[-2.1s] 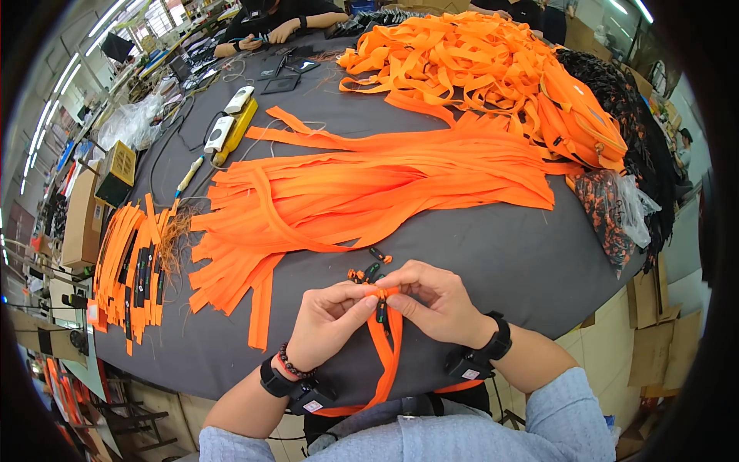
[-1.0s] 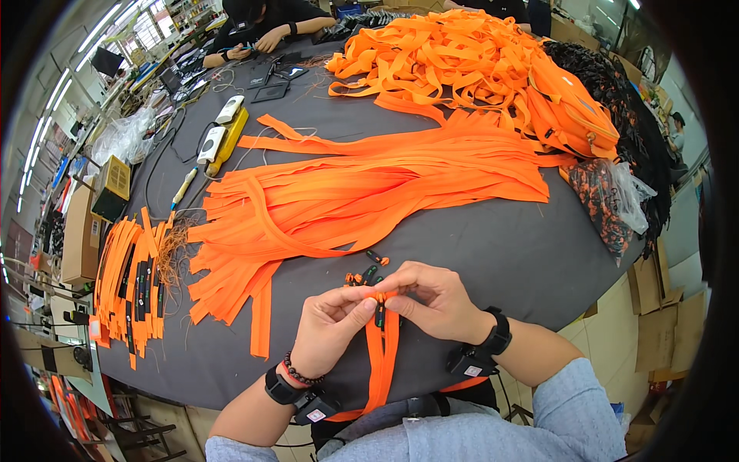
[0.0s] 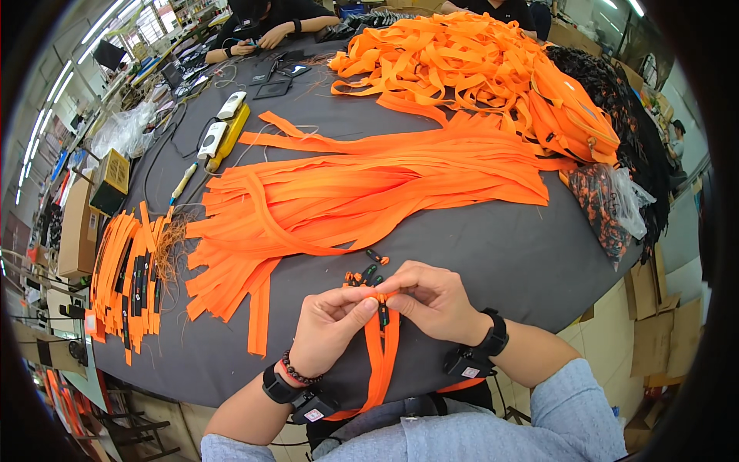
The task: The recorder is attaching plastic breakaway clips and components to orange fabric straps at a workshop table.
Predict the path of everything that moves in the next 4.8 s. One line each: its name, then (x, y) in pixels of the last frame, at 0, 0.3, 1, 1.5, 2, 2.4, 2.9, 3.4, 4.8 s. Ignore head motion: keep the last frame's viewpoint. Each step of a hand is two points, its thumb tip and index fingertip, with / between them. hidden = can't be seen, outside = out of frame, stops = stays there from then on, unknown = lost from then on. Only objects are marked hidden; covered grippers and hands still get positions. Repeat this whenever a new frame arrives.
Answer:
orange zipper tape: (380, 381) (382, 381) (389, 383) (375, 385) (390, 371) (373, 377) (272, 361) (342, 379) (352, 379)
zipper slider with black pull: (383, 312) (385, 313) (390, 320) (382, 312) (414, 350) (381, 368) hidden hidden hidden
left hand: (370, 304)/(378, 291) (372, 305)/(381, 291) (376, 308)/(383, 298) (370, 304)/(375, 293) (403, 349)/(400, 350) (378, 353)/(385, 338) (124, 346)/(123, 324) (173, 404)/(162, 395) (381, 306)/(390, 298)
right hand: (392, 301)/(380, 290) (392, 301)/(381, 289) (388, 303)/(385, 300) (394, 299)/(388, 291) (443, 233)/(436, 236) (454, 214)/(423, 220) (397, 366)/(364, 361) (383, 318)/(387, 310) (400, 278)/(397, 272)

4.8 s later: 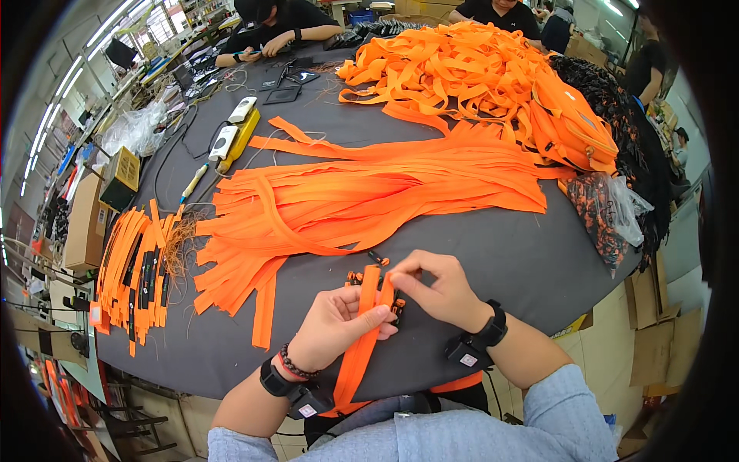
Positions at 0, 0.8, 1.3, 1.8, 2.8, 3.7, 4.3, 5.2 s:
orange zipper tape: (351, 372) (348, 361) (350, 367) (351, 365) (361, 368) (372, 378) stops
zipper slider with black pull: hidden (391, 286) (390, 285) (392, 290) (355, 294) (387, 320) stops
left hand: (380, 303)/(389, 296) (368, 286)/(370, 274) (377, 295)/(379, 280) (377, 296)/(379, 280) (346, 287)/(362, 280) (378, 307)/(388, 303) stops
right hand: (399, 278)/(397, 272) (397, 285)/(397, 271) (391, 291)/(390, 276) (398, 284)/(389, 272) (417, 275)/(409, 282) (397, 308)/(400, 309) (397, 305)/(393, 287) (392, 304)/(390, 293)

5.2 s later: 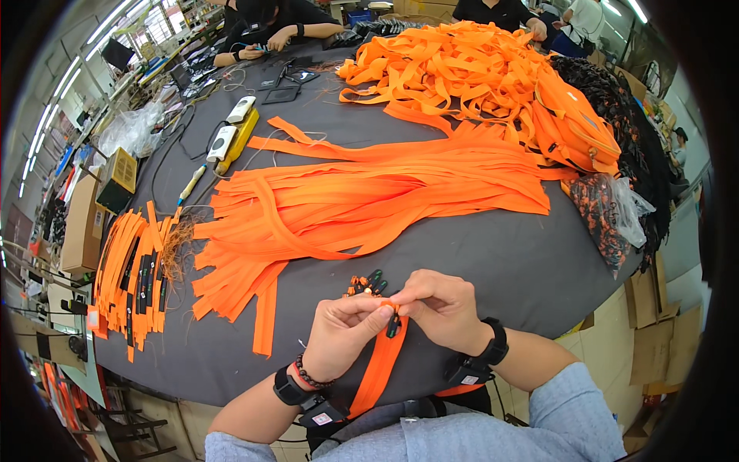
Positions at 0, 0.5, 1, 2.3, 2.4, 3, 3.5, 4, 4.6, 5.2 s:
orange zipper tape: (373, 383) (373, 383) (374, 385) (433, 410) (430, 407) (447, 393) stops
orange zipper tape: (365, 251) (365, 251) (365, 251) (365, 251) (365, 251) (365, 251) (420, 235) (320, 335) (348, 394) (348, 364)
zipper slider with black pull: (394, 322) (385, 312) hidden (441, 399) (437, 397) (431, 390) (431, 390) (431, 390) (431, 390) hidden
left hand: (384, 313)/(394, 304) (375, 306)/(383, 294) (392, 324)/(392, 316) (294, 436)/(292, 430) (295, 433)/(292, 426) (326, 283)/(329, 271) (362, 311)/(352, 307) (218, 430)/(222, 429) (300, 366)/(306, 354) (355, 295)/(353, 293)
right hand: (397, 310)/(395, 299) (401, 299)/(393, 292) (404, 286)/(403, 287) (575, 331)/(573, 333) (564, 338)/(563, 340) (478, 236)/(464, 239) (419, 230)/(397, 231) (440, 216)/(426, 219) (363, 333)/(353, 339) (365, 308)/(362, 304)

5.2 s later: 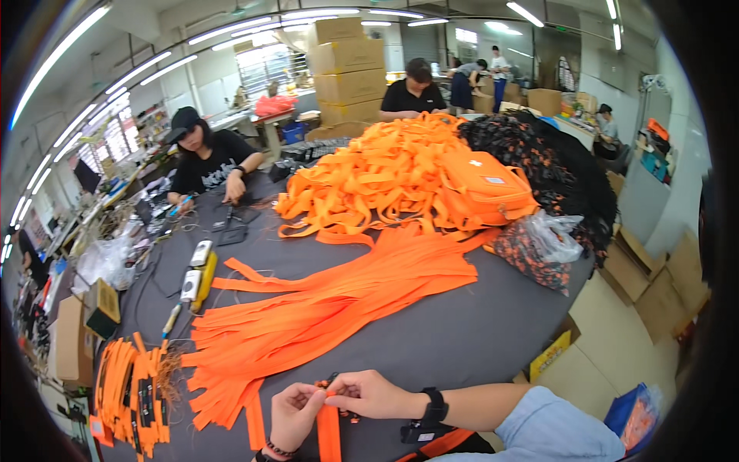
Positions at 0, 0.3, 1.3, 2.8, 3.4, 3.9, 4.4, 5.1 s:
orange zipper tape: (330, 445) (333, 446) (319, 450) (321, 450) (316, 449) (315, 449) (334, 447) (325, 450)
zipper slider with black pull: hidden hidden hidden (339, 377) (338, 388) (334, 398) (325, 405) (335, 407)
left hand: (321, 393)/(320, 392) (321, 392)/(322, 395) (308, 385)/(308, 380) (329, 398)/(325, 386) (333, 398)/(331, 387) (325, 398)/(327, 389) (311, 400)/(319, 397) (324, 402)/(330, 394)
right hand: (330, 401)/(330, 399) (332, 402)/(335, 402) (348, 391)/(350, 386) (345, 379)/(341, 375) (342, 394)/(339, 383) (342, 393)/(332, 382) (343, 397)/(339, 395) (341, 397)/(336, 390)

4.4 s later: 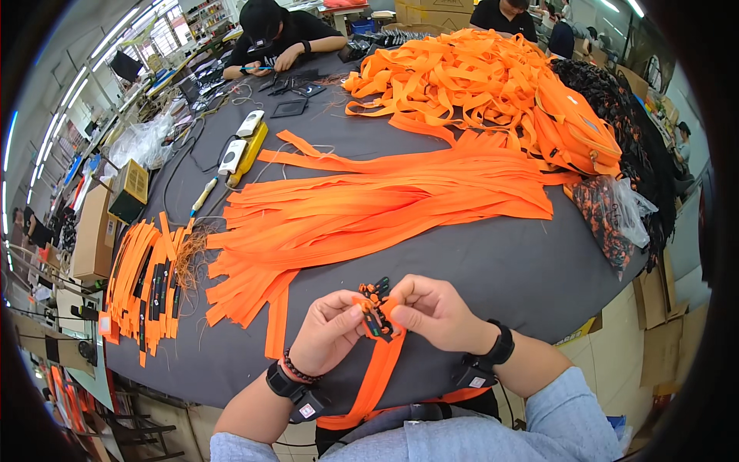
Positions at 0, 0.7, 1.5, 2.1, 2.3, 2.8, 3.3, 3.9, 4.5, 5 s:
orange zipper tape: (374, 381) (361, 382) (359, 383) (363, 386) (360, 383) (364, 382) (397, 362) (280, 384) (356, 391) (362, 377)
zipper slider with black pull: (372, 320) (381, 324) (380, 321) (391, 326) (386, 318) (385, 319) (408, 374) (140, 351) hidden hidden
left hand: (356, 311)/(367, 308) (368, 315)/(378, 306) (370, 314)/(382, 302) (380, 317)/(389, 310) (372, 308)/(381, 301) (377, 315)/(378, 307) (396, 368)/(392, 364) (143, 372)/(139, 345) (220, 402)/(206, 386) (375, 301)/(376, 289)
right hand: (397, 314)/(391, 311) (395, 313)/(389, 303) (391, 314)/(383, 295) (392, 310)/(387, 309) (394, 302)/(386, 293) (389, 305)/(390, 304) (496, 199)/(482, 200) (387, 395)/(358, 394) (380, 317)/(374, 315) (388, 300)/(389, 296)

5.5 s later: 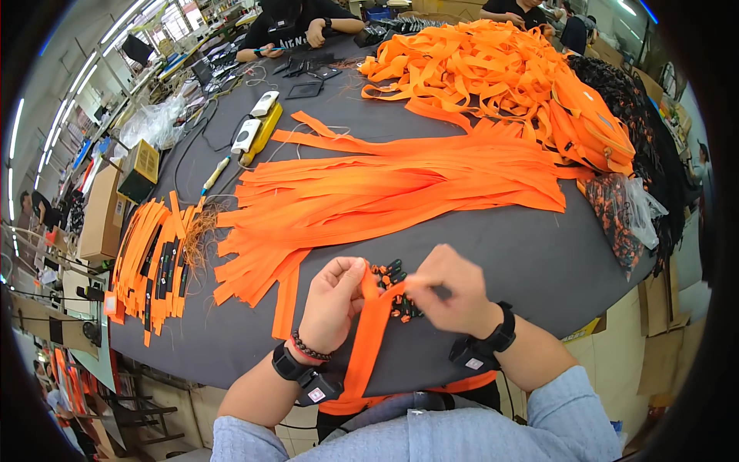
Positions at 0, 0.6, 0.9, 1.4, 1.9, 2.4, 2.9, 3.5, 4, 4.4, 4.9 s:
orange zipper tape: (360, 367) (359, 360) (362, 358) (364, 358) (363, 365) (365, 364) (370, 364) (392, 370) (393, 372) (385, 369) (383, 370)
zipper slider with black pull: hidden hidden (406, 285) (403, 269) (416, 277) (404, 286) (384, 295) (383, 307) (385, 309) (390, 306) (390, 305)
left hand: (358, 261)/(366, 266) (374, 272)/(379, 261) (383, 283)/(386, 271) (386, 284)/(388, 270) (390, 291)/(396, 275) (392, 294)/(399, 280) (374, 293)/(384, 279) (375, 295)/(389, 290) (378, 295)/(394, 295) (386, 296)/(399, 284) (385, 297)/(397, 284)
right hand: (411, 285)/(413, 284) (429, 303)/(428, 295) (411, 284)/(412, 286) (412, 273)/(406, 264) (400, 291)/(408, 275) (400, 304)/(407, 278) (412, 283)/(404, 278) (408, 303)/(405, 301) (408, 303)/(406, 302) (406, 298)/(407, 288) (403, 297)/(396, 280)

